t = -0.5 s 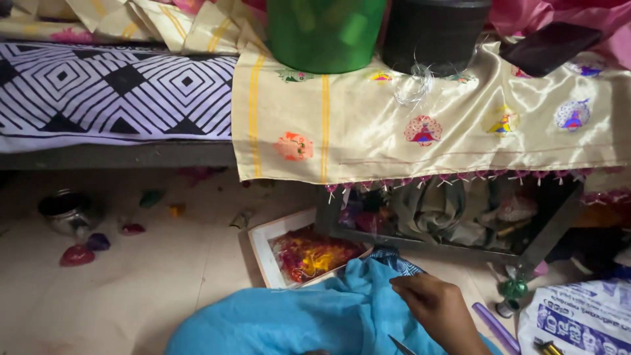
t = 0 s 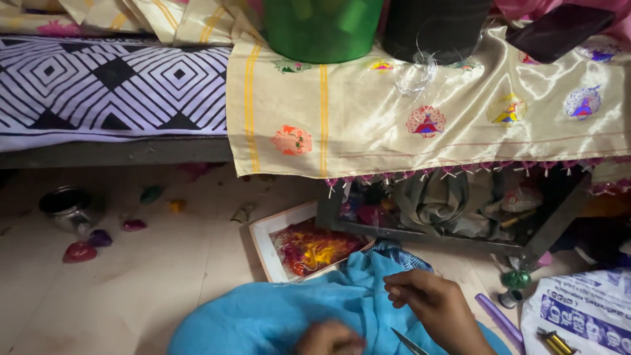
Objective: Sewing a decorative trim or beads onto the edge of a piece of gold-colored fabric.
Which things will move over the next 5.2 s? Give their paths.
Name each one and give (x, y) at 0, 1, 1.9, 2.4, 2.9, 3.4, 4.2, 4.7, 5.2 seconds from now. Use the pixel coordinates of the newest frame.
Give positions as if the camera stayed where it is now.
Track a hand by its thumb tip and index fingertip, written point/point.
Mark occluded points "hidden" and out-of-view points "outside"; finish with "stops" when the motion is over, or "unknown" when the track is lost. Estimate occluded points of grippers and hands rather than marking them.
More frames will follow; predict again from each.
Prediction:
needle with white thread: hidden (364, 272) (360, 275) (360, 276) (360, 275) (375, 271) (343, 209) (332, 213) (330, 210)
small magenta bead tassel: hidden (347, 262) (353, 269) (354, 269) (352, 269) (372, 268) (344, 198) (334, 201) hidden
left hand: (355, 340)/(358, 332) (347, 266)/(345, 254) (347, 269)/(345, 258) (345, 269)/(342, 257) (345, 266)/(343, 257) (346, 319)/(346, 311) (320, 190)/(323, 196) stops
right hand: (395, 293)/(390, 276) (377, 288)/(372, 280) (371, 288)/(371, 282) (372, 289)/(370, 284) (372, 289)/(371, 284) (378, 279)/(376, 275) (350, 204)/(345, 199) (335, 207)/(328, 201) (334, 203)/(331, 195)

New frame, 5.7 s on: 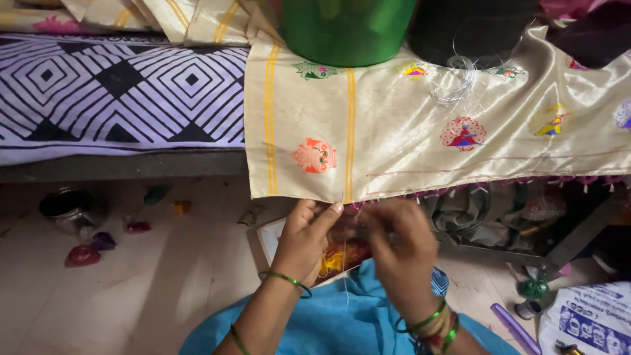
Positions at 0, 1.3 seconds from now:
needle with white thread: (359, 213) (339, 297)
left hand: (339, 205)/(342, 199) (335, 219)/(340, 220)
right hand: (369, 217)/(370, 207) outside

